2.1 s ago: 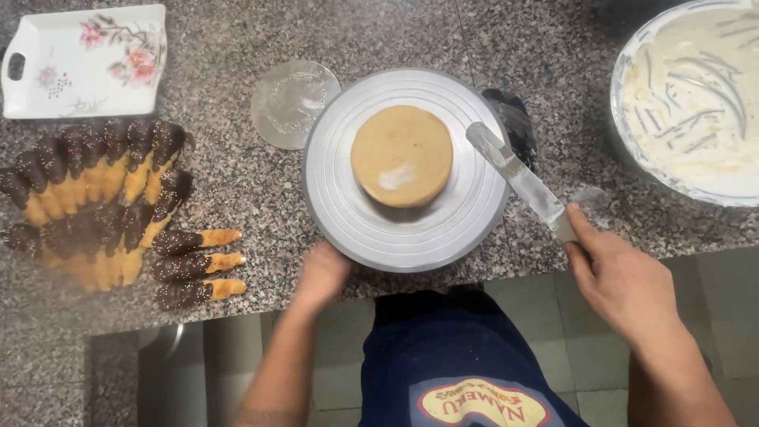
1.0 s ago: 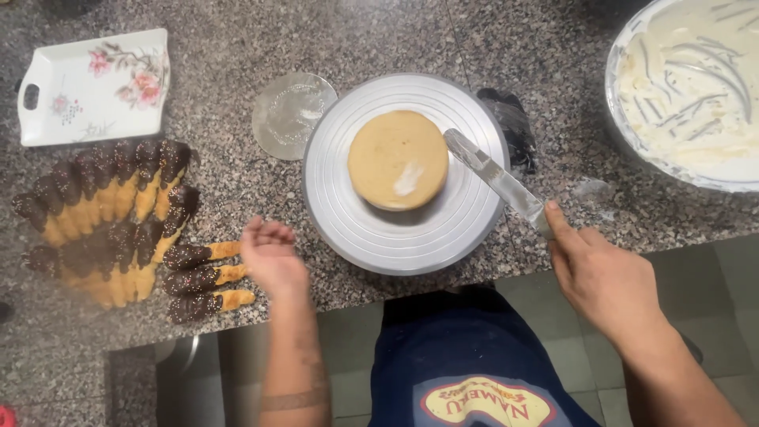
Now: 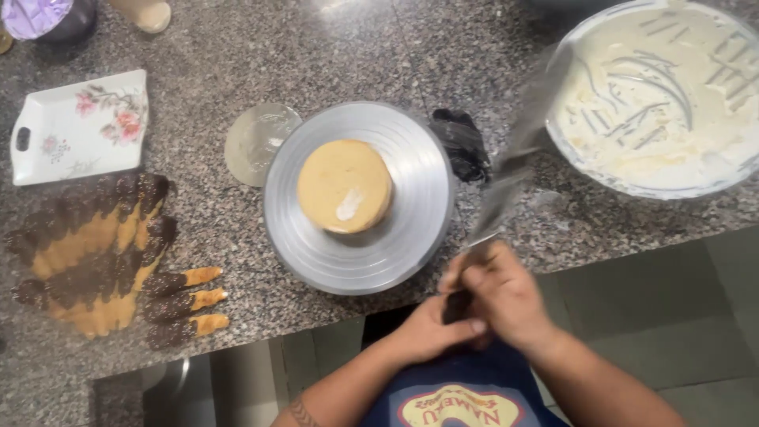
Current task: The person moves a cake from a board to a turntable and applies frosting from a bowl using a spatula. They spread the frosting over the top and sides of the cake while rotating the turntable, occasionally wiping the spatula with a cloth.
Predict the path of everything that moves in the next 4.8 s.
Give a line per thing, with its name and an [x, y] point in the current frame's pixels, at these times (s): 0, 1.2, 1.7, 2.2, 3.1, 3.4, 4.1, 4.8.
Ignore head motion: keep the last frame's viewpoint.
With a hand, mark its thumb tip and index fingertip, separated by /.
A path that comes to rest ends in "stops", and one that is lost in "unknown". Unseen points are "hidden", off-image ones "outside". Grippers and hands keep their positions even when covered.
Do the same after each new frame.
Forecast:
long metal spatula with black handle: [498, 202] [389, 276] [439, 277] [485, 274] [495, 243] [558, 235] [528, 247] [553, 329]
black wiping cloth: [461, 145] [562, 191] [645, 259] [472, 250] [675, 172] [664, 166] [641, 153] outside
left hand: [479, 326]/[482, 307] [410, 359]/[399, 375] [405, 366]/[396, 369] [430, 338]/[414, 333] [463, 332]/[451, 319] [513, 316]/[498, 303] [512, 343]/[507, 337] [507, 412]/[496, 404]
right hand: [472, 271]/[466, 267] [549, 185]/[549, 178] [643, 247]/[642, 235] [504, 258]/[485, 243] [666, 184]/[675, 169] [603, 214]/[605, 206] [695, 175]/[667, 163] [594, 407]/[600, 384]

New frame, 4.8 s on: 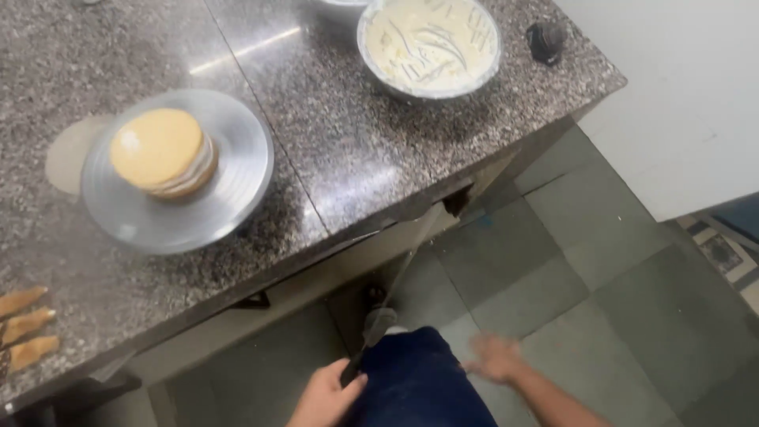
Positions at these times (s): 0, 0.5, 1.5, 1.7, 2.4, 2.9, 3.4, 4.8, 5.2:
long metal spatula with black handle: [394, 291] [404, 375] [559, 125] [540, 131] [429, 81] [419, 51] [431, 34] [458, 48] [484, 24]
steel bowl of pale yellow frosting: [429, 43] [429, 43] [429, 43] [429, 43] [429, 43] [429, 43] [429, 43] [419, 108] [389, 99]
left hand: [364, 377]/[357, 374] [387, 395]/[385, 383] [438, 136]/[435, 123] [423, 117]/[419, 106] [385, 210]/[389, 202] [356, 204]/[360, 200] [355, 205]/[360, 203] [368, 114]/[367, 115] [361, 110]/[351, 112]
right hand: [464, 365]/[470, 345] [430, 367]/[426, 356] [550, 155]/[530, 155] [540, 151]/[522, 154] [455, 87]/[445, 69] [436, 58]/[426, 45] [450, 36]/[437, 28] [511, 48]/[453, 49] [538, 25]/[491, 19]

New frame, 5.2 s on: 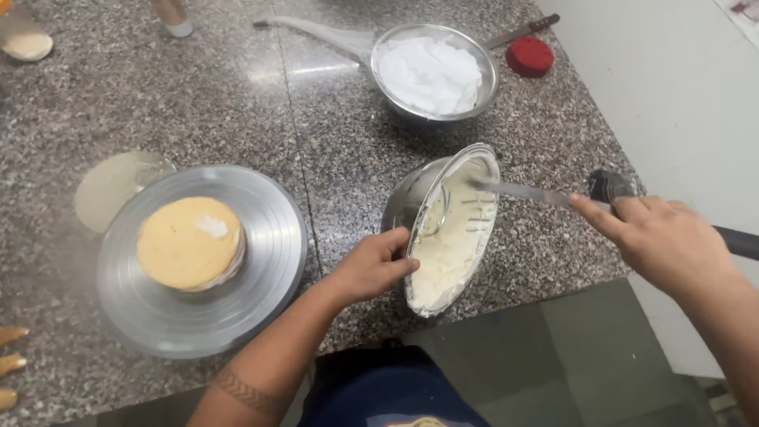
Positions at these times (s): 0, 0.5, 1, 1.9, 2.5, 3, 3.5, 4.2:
long metal spatula with black handle: [575, 202] [580, 185] [575, 232] [508, 295] [508, 283] [479, 283] [532, 312] [570, 237]
steel bowl of pale yellow frosting: [445, 229] [449, 226] [449, 217] [470, 199] [470, 203] [456, 200] [458, 206] [455, 208]
left hand: [416, 263]/[405, 259] [412, 266]/[397, 260] [403, 260]/[386, 257] [415, 249]/[416, 250] [414, 249]/[412, 251] [404, 241]/[402, 243] [401, 239]/[398, 242] [379, 203]/[381, 206]
right hand: [637, 232]/[585, 201] [635, 212]/[587, 184] [626, 264]/[578, 231] [547, 329]/[526, 300] [560, 351]/[550, 322] [512, 348]/[506, 323] [594, 392]/[581, 363] [629, 295]/[623, 270]

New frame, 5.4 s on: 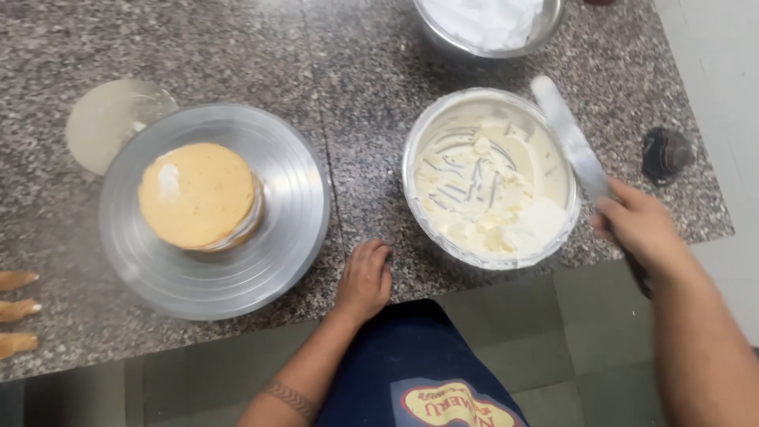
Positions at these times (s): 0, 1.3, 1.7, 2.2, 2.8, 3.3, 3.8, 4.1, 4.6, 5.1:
long metal spatula with black handle: [589, 172] [571, 179] [621, 86] [518, 110] [502, 19] [404, 78] [583, 199] [513, 285] [560, 304] [531, 270]
left hand: [385, 268]/[387, 249] [383, 266]/[382, 249] [380, 278]/[379, 261] [372, 279]/[370, 261] [381, 279]/[371, 263] [373, 275]/[364, 260] [367, 246]/[379, 233] [369, 219]/[383, 206] [447, 266]/[458, 245] [452, 264]/[464, 235]
right hand: [600, 205]/[594, 182] [668, 180]/[628, 175] [730, 75]/[698, 72] [492, 162]/[495, 151] [484, 23]/[494, 5] [395, 156]/[404, 133] [607, 224]/[584, 202] [568, 320]/[554, 306] [607, 371]/[583, 318] [616, 314]/[593, 283]

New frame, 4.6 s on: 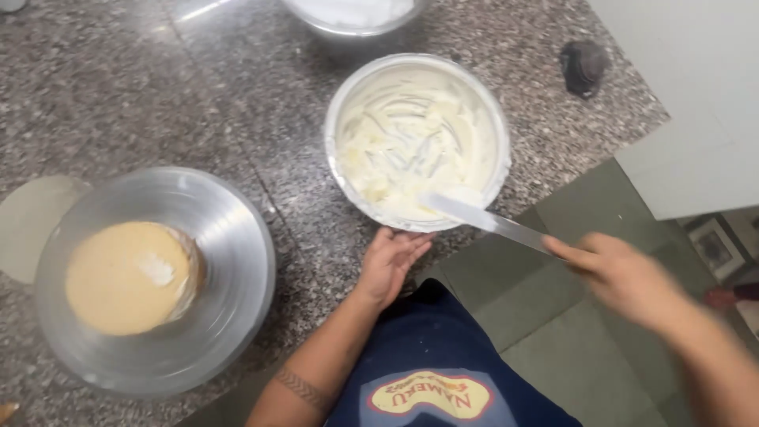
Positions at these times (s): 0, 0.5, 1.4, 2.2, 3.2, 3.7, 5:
long metal spatula with black handle: [522, 235] [481, 216] [521, 181] [409, 244] [274, 280] [311, 248] [236, 279]
round metal cake turntable: [155, 281] [155, 281] [155, 281] [155, 281] [119, 302] [116, 299] [88, 314]
steel bowl of pale yellow frosting: [417, 142] [409, 143] [407, 144] [400, 155] stops
left hand: [408, 242]/[413, 220] [412, 239]/[415, 209] [415, 243]/[420, 213] [378, 367]/[387, 346] [157, 372]/[178, 351] [46, 345]/[58, 313] [86, 373]/[113, 353]
right hand: [583, 277]/[545, 239] [562, 224]/[537, 205] [579, 178]/[570, 158] [454, 268]/[442, 269] [304, 343]/[291, 309] [336, 308]/[336, 258] [280, 349]/[256, 301]

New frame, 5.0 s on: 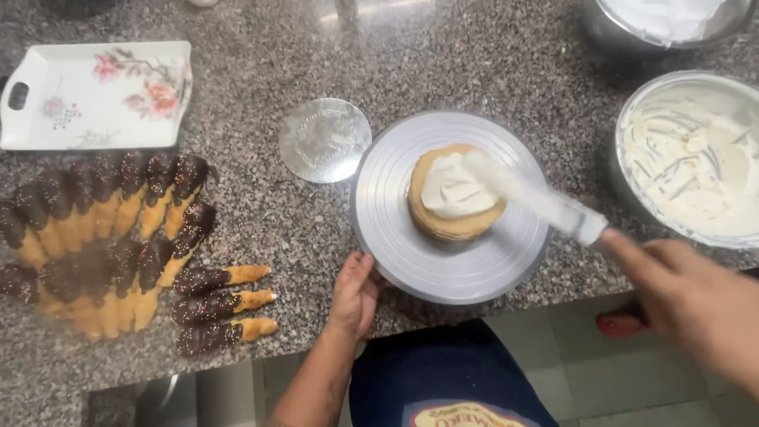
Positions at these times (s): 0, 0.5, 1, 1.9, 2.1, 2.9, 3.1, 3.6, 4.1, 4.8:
long metal spatula with black handle: [575, 219] [560, 229] [564, 232] [530, 259] [537, 252] [531, 261] [536, 262] [524, 267] [489, 297] [720, 321]
round metal cake turntable: [451, 208] [444, 203] [444, 200] [444, 205] [443, 201] [444, 204] [449, 206] [443, 206] [447, 203] [422, 196]
left hand: [379, 260]/[389, 252] [381, 262]/[397, 258] [377, 261]/[395, 261] [382, 269]/[399, 266] [401, 281]/[414, 283] [447, 330]/[459, 324] [341, 232]/[352, 228] [333, 231]/[349, 228] [430, 301]/[434, 293] [405, 287]/[409, 271]
right hand: [623, 295]/[598, 245] [614, 311]/[584, 258] [617, 316]/[587, 257] [588, 323]/[567, 267] [597, 325]/[572, 269] [578, 328]/[560, 279] [581, 331]/[566, 283] [565, 333]/[549, 287] [545, 351]/[519, 306] [716, 371]/[723, 336]

